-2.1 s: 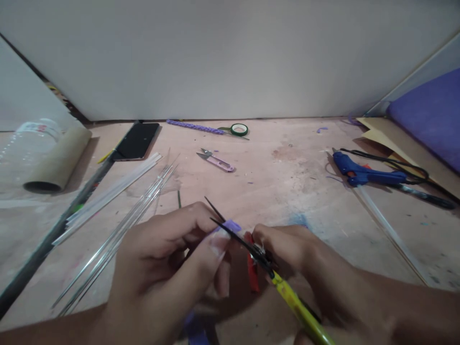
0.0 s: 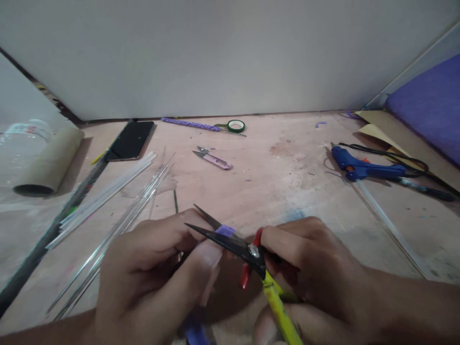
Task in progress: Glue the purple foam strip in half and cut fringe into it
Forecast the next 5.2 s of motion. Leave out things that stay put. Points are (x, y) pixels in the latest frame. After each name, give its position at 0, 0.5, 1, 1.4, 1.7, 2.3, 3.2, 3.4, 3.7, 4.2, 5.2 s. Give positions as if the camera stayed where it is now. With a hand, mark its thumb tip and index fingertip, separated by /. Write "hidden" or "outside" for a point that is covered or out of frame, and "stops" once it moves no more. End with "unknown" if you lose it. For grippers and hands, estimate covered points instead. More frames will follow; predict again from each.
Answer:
folded purple foam strip: (224, 233) (227, 234) (226, 231) (226, 230) (227, 229) (220, 226) (224, 231) (224, 230) (223, 227) (224, 220) (228, 228)
left hand: (217, 236)/(207, 293) (218, 239)/(204, 305) (220, 233)/(206, 295) (223, 236)/(207, 304) (219, 237)/(203, 306) (222, 228)/(224, 285) (224, 231)/(230, 286) (224, 229)/(224, 290) (226, 234)/(238, 267) (220, 227)/(224, 277) (226, 236)/(222, 290)
right hand: (234, 336)/(289, 287) outside/(280, 298) (234, 341)/(286, 289) (238, 336)/(266, 292) (237, 334)/(278, 290) outside/(266, 294) unknown

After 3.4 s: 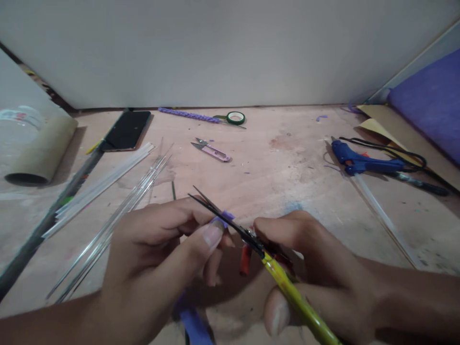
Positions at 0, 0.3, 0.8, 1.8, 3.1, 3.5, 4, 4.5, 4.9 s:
yellow-handled scissors: (262, 253) (263, 247) (262, 252) (258, 254) (254, 254) (253, 254) (252, 249) (257, 252) (255, 253)
folded purple foam strip: (221, 219) (221, 216) (221, 210) (225, 218) (224, 220) (223, 219) (225, 218) (217, 214) (220, 217)
left hand: (222, 218)/(221, 276) (224, 223)/(235, 254) (218, 216)/(221, 264) (223, 225)/(219, 277) (218, 223)/(215, 286) (216, 225)/(214, 291) (223, 224)/(218, 276) (225, 220)/(220, 259) (226, 225)/(219, 266)

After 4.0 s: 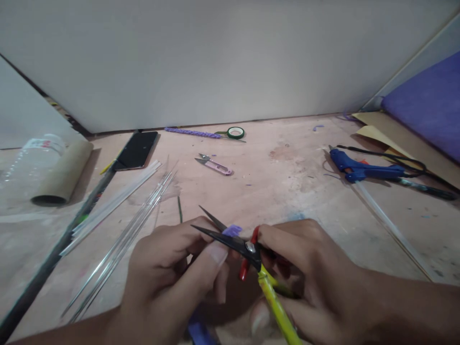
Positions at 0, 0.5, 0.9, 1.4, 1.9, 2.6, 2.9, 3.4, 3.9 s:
yellow-handled scissors: (257, 263) (261, 265) (260, 266) (260, 265) (262, 269) (260, 268) (261, 272) (261, 264) (262, 267)
folded purple foam strip: (230, 232) (222, 229) (225, 232) (228, 232) (226, 232) (227, 233) (228, 234) (221, 236) (221, 221)
left hand: (228, 239)/(225, 290) (229, 235)/(226, 273) (231, 240)/(226, 280) (228, 240)/(225, 284) (232, 240)/(231, 285) (232, 242)/(237, 281) (230, 243)/(239, 273) (233, 241)/(236, 272) (223, 231)/(232, 274)
right hand: (251, 299)/(278, 284) (238, 333)/(260, 292) (241, 323)/(272, 282) (236, 330)/(269, 282) (238, 343)/(278, 288) (238, 339)/(282, 289) (237, 332)/(283, 289) (238, 334)/(282, 291) outside/(272, 294)

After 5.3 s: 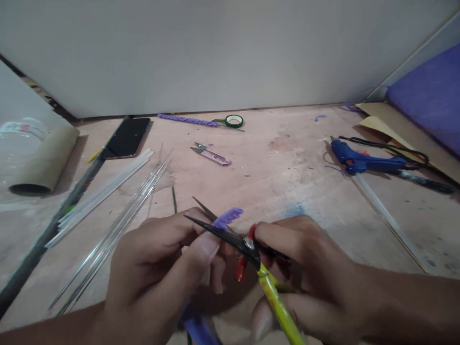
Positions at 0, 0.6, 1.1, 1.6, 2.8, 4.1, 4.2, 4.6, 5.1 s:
yellow-handled scissors: (257, 263) (255, 262) (256, 264) (262, 247) (258, 256) stops
left hand: (223, 233)/(223, 292) (224, 230)/(223, 294) (223, 238)/(226, 303) (223, 222)/(237, 254) (222, 229)/(204, 299) (228, 232)/(222, 288) (227, 233)/(218, 291) (222, 229)/(209, 288) (225, 224)/(220, 270)
right hand: outside/(264, 290) outside/(269, 288) (232, 326)/(280, 282) (235, 337)/(269, 281) (238, 324)/(280, 273) (234, 343)/(288, 284) (235, 330)/(288, 282) (240, 317)/(289, 282) (232, 338)/(277, 277)

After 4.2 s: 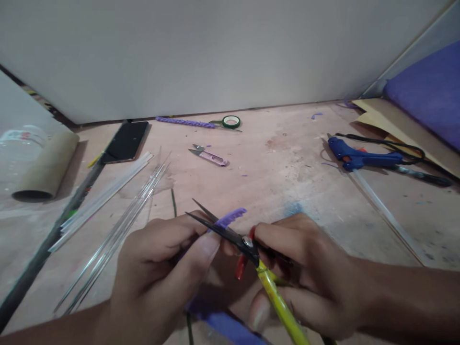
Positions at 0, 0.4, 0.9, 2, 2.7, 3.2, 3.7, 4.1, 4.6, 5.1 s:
left hand: (223, 233)/(215, 290) (218, 230)/(206, 287) (220, 225)/(217, 269) unknown
right hand: (232, 326)/(285, 280) (237, 314)/(286, 279) (229, 334)/(274, 275) (232, 312)/(281, 279) unknown

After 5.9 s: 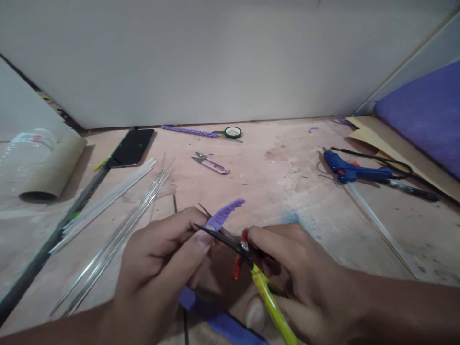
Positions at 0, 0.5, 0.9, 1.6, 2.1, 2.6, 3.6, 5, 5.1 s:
yellow-handled scissors: (252, 265) (252, 264) (252, 264) (252, 265) (256, 253) (254, 258) stops
left hand: (217, 231)/(213, 261) (219, 237)/(214, 273) (215, 230)/(201, 281) (215, 236)/(198, 291) (217, 222)/(215, 263) (215, 227)/(221, 251) (217, 225)/(219, 255) (216, 227)/(224, 263) (217, 227)/(224, 264)
right hand: (229, 315)/(268, 281) (239, 303)/(272, 285) (251, 298)/(261, 289) (241, 309)/(264, 290) (229, 313)/(271, 278) (227, 327)/(263, 283) (228, 315)/(269, 285) (232, 315)/(260, 285) (233, 317)/(261, 286)

